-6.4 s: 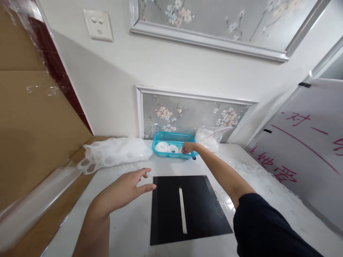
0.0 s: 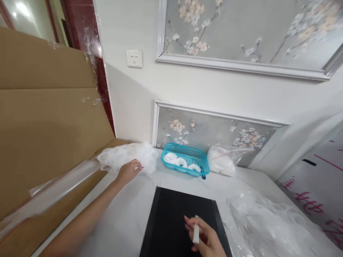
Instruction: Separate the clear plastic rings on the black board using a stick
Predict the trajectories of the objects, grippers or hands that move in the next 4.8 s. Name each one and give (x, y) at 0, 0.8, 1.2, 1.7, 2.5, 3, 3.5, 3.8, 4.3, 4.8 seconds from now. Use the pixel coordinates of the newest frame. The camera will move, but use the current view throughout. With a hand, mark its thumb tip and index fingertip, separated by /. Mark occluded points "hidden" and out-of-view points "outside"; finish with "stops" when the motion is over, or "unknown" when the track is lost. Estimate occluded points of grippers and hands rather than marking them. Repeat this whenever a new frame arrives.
white stick: (196, 231) (156, 137) (138, 133) (161, 169) (235, 191) (263, 164) outside outside outside (258, 219)
translucent sheet of plastic rings: (129, 157) (111, 156) (48, 131) (122, 190) (188, 185) (178, 156) (179, 219) (181, 213) (182, 216) (182, 216)
clear plastic film with scraps: (268, 228) (268, 228) (268, 228) (268, 228) (268, 228) (268, 228) (268, 228) (268, 228) outside outside
left hand: (141, 167)/(142, 169) (85, 144)/(84, 145) (28, 80)/(28, 81) (132, 128)/(119, 132) (173, 137)/(173, 134) (152, 125)/(154, 117) (136, 243)/(145, 230) (157, 245)/(162, 235) (160, 221)/(159, 219) (159, 232)/(161, 230)
right hand: (184, 225)/(186, 224) (155, 139)/(155, 139) (130, 135)/(137, 134) (135, 193)/(145, 169) (220, 213)/(224, 194) (235, 159)/(252, 160) outside outside outside/(235, 246) (252, 216)/(244, 209)

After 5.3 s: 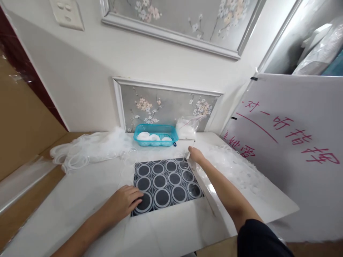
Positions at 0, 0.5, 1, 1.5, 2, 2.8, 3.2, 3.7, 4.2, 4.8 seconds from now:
white stick: (190, 152) (204, 165) (225, 145) (212, 156) (231, 148) (255, 183) (204, 185) (214, 177) (219, 195) (186, 142)
clear plastic film with scraps: (225, 168) (228, 170) (225, 178) (230, 177) (225, 173) (226, 174) (231, 171) stops
left hand: (142, 199)/(144, 199) (147, 201)/(149, 201) (144, 198)/(147, 197) (145, 198)/(147, 196) (144, 198)/(146, 193) (147, 199)/(149, 196) (135, 216)/(146, 201) (132, 191)/(137, 198) (144, 220)/(152, 220) (133, 161)/(133, 163)
right hand: (193, 153)/(190, 151) (202, 173)/(201, 168) (222, 154)/(217, 152) (208, 160)/(207, 157) (226, 155)/(221, 153) (249, 185)/(245, 182) (196, 183)/(202, 183) (205, 178)/(209, 178) (212, 191)/(214, 194) (185, 153)/(184, 151)

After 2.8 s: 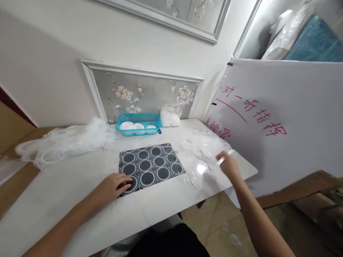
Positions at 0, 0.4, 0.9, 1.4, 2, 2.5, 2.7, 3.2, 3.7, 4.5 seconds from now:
white stick: (225, 157) (184, 165) (192, 156) (196, 171) (169, 130) (172, 129) (172, 132) (146, 171) (146, 172) (144, 177)
left hand: (131, 183)/(133, 182) (120, 200)/(131, 185) (114, 178)/(120, 183) (128, 201)/(136, 200) (116, 152)/(115, 154) (116, 141)/(116, 140) (116, 152)/(115, 146) (126, 204)/(131, 202) (122, 203)/(127, 198) (121, 204)/(127, 197)
right hand: (220, 160)/(217, 158) (177, 164)/(182, 163) (184, 158)/(188, 158) (191, 169)/(193, 171) (168, 140)/(167, 138) (170, 132)/(170, 129) (165, 136)/(166, 136) (136, 169)/(131, 172) (133, 178)/(135, 177) (132, 185)/(130, 185)

